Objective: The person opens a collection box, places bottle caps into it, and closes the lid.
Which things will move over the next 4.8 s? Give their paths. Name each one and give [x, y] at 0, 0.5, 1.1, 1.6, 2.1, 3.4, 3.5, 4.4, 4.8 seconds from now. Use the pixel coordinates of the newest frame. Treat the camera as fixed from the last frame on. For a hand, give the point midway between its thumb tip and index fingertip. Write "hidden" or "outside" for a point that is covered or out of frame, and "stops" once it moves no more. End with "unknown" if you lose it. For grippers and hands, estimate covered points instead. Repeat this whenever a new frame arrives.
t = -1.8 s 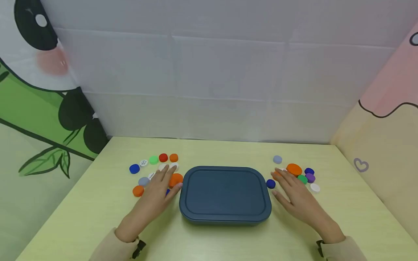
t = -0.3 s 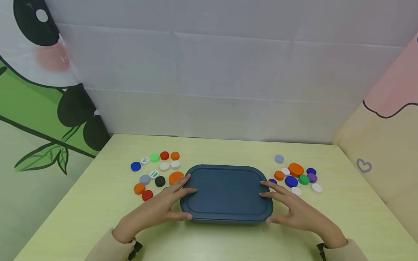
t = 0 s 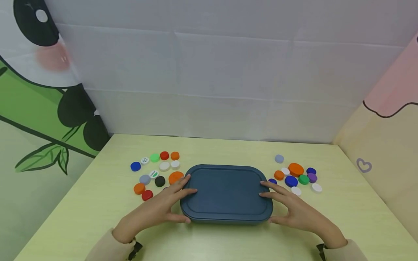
dark blue box lid: [227, 191] [226, 192] [228, 188] [230, 182] [231, 177] [230, 144] [230, 143] [229, 136] [228, 140]
left hand: [188, 206] [187, 206] [187, 200] [187, 189] [188, 186] [186, 149] [186, 147] [190, 137] [191, 142]
right hand: [257, 208] [256, 207] [260, 200] [264, 186] [264, 175] [261, 146] [260, 144] [252, 130] [250, 134]

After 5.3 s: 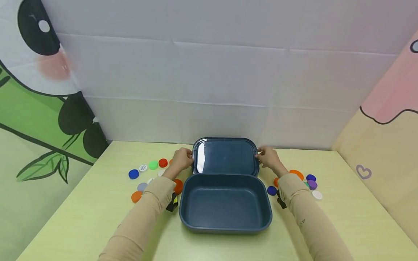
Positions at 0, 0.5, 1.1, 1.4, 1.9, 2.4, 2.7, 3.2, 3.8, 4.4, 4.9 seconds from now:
small dark blue bottle cap: [272, 191] [272, 191] [272, 191] [272, 191] [272, 191] [272, 191] [272, 191] [272, 191] [271, 190] [271, 189] [268, 176]
left hand: [188, 157] [188, 163] [188, 162] [187, 158] [185, 155] [188, 167] [187, 176] [185, 179] stops
right hand: [250, 154] [248, 159] [248, 159] [249, 158] [255, 154] [261, 163] [265, 171] [263, 182] [263, 190] [263, 188] [259, 175]

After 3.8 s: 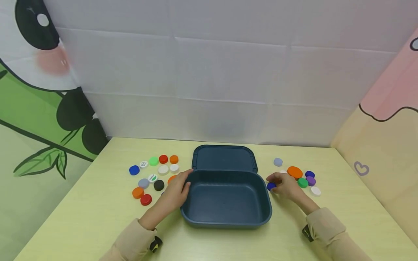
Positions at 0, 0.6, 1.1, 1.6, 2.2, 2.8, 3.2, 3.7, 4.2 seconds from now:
small dark blue bottle cap: [271, 186] [271, 185] [268, 172] [251, 179] [242, 191] [242, 194] stops
right hand: [263, 186] [263, 184] [260, 172] [243, 178] [234, 190] [233, 194] [235, 182] [255, 166] [267, 167]

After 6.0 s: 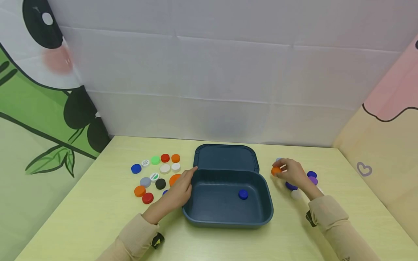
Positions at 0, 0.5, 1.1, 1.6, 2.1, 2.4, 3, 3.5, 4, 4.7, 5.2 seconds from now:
small orange bottle cap: [276, 171] [263, 169] [245, 193] [243, 203] stops
right hand: [269, 170] [256, 169] [238, 193] [235, 202] [236, 204] [235, 199] [252, 181] [278, 181] [288, 189] [288, 194] [288, 193]

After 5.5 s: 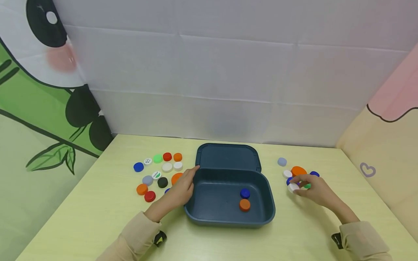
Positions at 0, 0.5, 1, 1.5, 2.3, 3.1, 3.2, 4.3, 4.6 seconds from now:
white bottle cap: [293, 188] [271, 181] [254, 189] [254, 197] [254, 201] stops
right hand: [285, 187] [263, 181] [246, 189] [245, 197] [245, 199] [251, 178] [253, 176] [284, 177] [285, 179]

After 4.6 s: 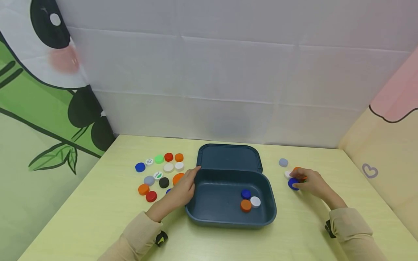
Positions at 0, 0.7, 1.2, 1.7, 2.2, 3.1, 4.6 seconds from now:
large blue bottle cap: [294, 184] [294, 184] [286, 175] [265, 175] [246, 183] [235, 196] [235, 197]
right hand: [285, 180] [284, 183] [277, 176] [256, 176] [236, 184] [225, 197] [252, 172]

